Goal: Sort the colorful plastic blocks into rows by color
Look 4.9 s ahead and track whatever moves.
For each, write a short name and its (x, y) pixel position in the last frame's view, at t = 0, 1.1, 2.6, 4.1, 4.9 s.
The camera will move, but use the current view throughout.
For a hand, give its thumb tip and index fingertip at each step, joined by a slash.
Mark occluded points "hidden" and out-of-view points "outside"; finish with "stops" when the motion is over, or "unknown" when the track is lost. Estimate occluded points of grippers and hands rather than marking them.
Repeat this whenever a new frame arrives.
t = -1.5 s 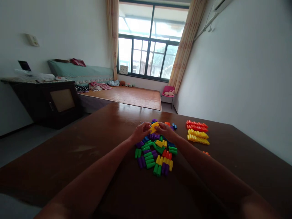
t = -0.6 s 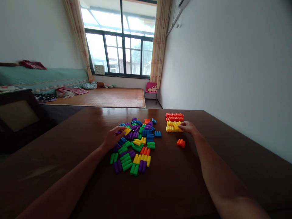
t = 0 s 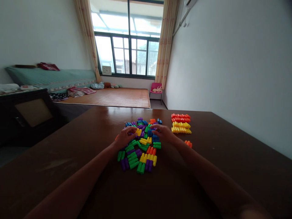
yellow plastic block: (139, 132) (189, 128) hidden hidden hidden
yellow plastic block: (143, 141) (143, 141) (176, 125) hidden hidden
yellow plastic block: (149, 140) (149, 140) (149, 140) (179, 126) hidden
yellow three-prong block: (152, 159) (152, 159) (152, 159) (152, 159) (151, 143)
purple two-prong block: (149, 165) (149, 165) (149, 165) (149, 165) (148, 148)
orange three-prong block: (151, 151) (151, 151) (151, 151) (151, 151) (157, 141)
left hand: (138, 134)/(138, 130) (122, 127)/(122, 126) (122, 129)/(123, 128) stops
right hand: (154, 130)/(152, 128) (189, 126)/(191, 128) (173, 126)/(176, 125) (177, 128)/(174, 125) (156, 148)/(149, 142)

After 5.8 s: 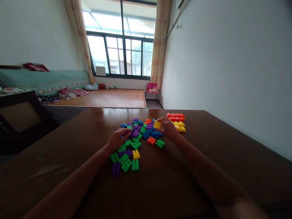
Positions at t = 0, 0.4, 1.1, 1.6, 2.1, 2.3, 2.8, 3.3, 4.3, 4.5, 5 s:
yellow three-prong block: (157, 124) (182, 125) hidden hidden hidden hidden hidden hidden hidden hidden hidden
yellow two-prong block: (136, 155) (136, 155) (135, 155) (137, 141) (144, 133) (168, 119) (175, 123) hidden hidden hidden hidden
orange plastic block: (182, 143) (182, 143) (182, 143) (182, 143) (182, 143) (182, 143) (182, 143) (182, 143) (178, 115) stops
left hand: (131, 134)/(133, 131) (128, 133)/(130, 130) (135, 150)/(143, 152) (137, 145)/(141, 139) (137, 141)/(140, 132) (133, 136)/(136, 131) (132, 136)/(136, 134) (131, 136)/(135, 136) (112, 130)/(115, 129) (112, 131)/(116, 129) (114, 132)/(117, 131)
right hand: (157, 129)/(158, 122) (180, 125)/(186, 127) (163, 122)/(164, 123) (143, 141)/(142, 141) (147, 134)/(146, 130) (168, 121)/(168, 118) (175, 123)/(174, 121) (179, 140)/(178, 136) (176, 119)/(175, 115) (176, 118)/(174, 114) (154, 125)/(151, 124)

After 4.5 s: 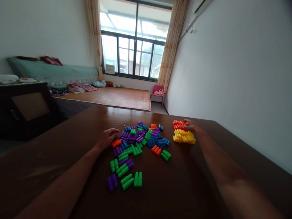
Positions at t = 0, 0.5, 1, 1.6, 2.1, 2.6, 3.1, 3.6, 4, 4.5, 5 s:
orange three-prong block: (156, 150) (156, 150) (156, 150) (160, 160) stops
green two-prong block: (166, 155) (166, 155) (166, 160) hidden hidden (171, 159) stops
purple plastic block: hidden hidden hidden hidden hidden hidden hidden (164, 132) (205, 140) stops
left hand: (116, 134)/(120, 132) (117, 135)/(121, 134) (118, 137)/(122, 136) (124, 138)/(126, 139) (118, 131)/(121, 135) (120, 134)/(121, 133) (121, 136)/(122, 135) stops
right hand: (184, 127)/(182, 122) (160, 132)/(158, 131) (146, 149)/(148, 147) (154, 146)/(153, 146) (148, 143)/(147, 139) (171, 134)/(167, 132) (154, 151)/(150, 145) (164, 135)/(164, 129) (203, 141)/(206, 140) (202, 142)/(203, 139) (204, 143)/(205, 140)

